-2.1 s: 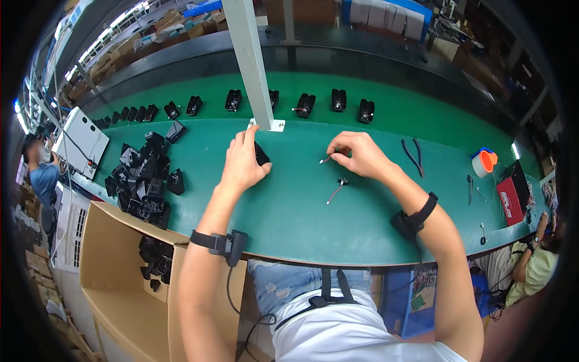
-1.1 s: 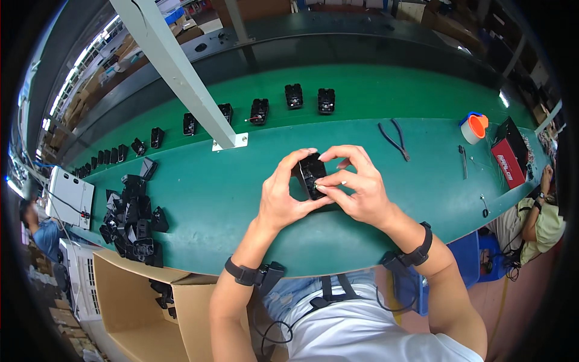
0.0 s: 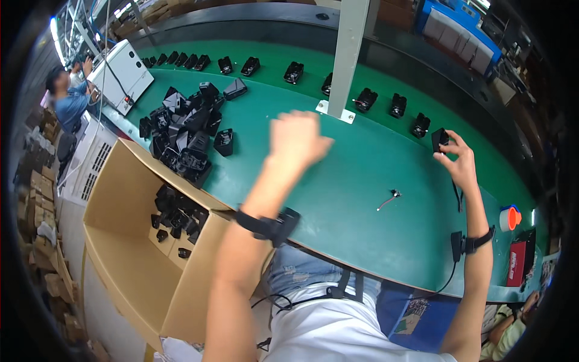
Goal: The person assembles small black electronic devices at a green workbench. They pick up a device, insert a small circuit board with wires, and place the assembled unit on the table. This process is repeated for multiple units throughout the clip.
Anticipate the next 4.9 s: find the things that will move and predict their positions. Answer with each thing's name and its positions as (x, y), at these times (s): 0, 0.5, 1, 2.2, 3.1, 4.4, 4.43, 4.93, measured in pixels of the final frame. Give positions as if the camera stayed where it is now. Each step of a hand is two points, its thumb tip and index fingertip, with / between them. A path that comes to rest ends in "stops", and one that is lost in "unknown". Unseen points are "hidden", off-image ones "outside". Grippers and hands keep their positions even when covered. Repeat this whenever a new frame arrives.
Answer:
black plastic housing: (223, 142) (261, 139) (373, 169) (399, 191) (398, 196) (444, 136) (442, 137) (434, 130)
left hand: (322, 142)/(306, 120) (261, 151)/(256, 139) (360, 178)/(365, 168) (396, 180)/(402, 181) (400, 184)/(405, 179) (383, 183)/(385, 170) (384, 182)/(386, 170) (365, 184)/(373, 175)
right hand: (436, 156)/(439, 147) (426, 146)/(430, 138) (398, 199)/(393, 187) (400, 206)/(405, 200) (388, 219)/(393, 202) (434, 150)/(436, 142) (433, 151)/(436, 142) (506, 198)/(506, 196)

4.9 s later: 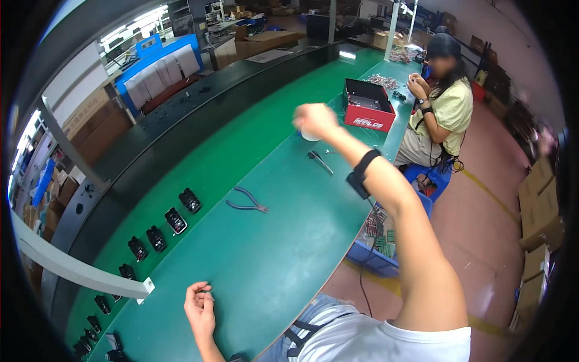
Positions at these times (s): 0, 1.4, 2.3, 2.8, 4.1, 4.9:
red and black shoebox: (368, 106) (167, 237) (181, 243) (127, 235) (360, 120) (360, 120)
bunch of wired circuit boards: hidden (173, 282) (193, 306) stops
left hand: (209, 295)/(205, 284) (190, 289)/(167, 273) (169, 297)/(136, 291) (171, 299)/(148, 290) (239, 312)/(214, 291) (175, 351)/(158, 355)
right hand: (299, 124)/(300, 120) (239, 285)/(226, 267) (205, 255)/(198, 240) (187, 235)/(177, 211) (334, 149)/(330, 150) (229, 288)/(219, 286)

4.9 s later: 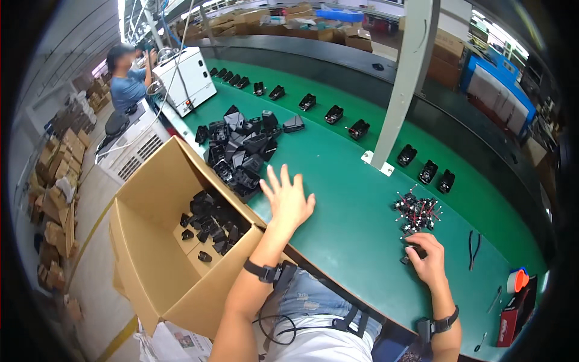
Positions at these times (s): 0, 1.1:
bunch of black plastic housings: (241, 170) (344, 202)
left hand: (309, 196)/(296, 175) (338, 236)/(341, 173)

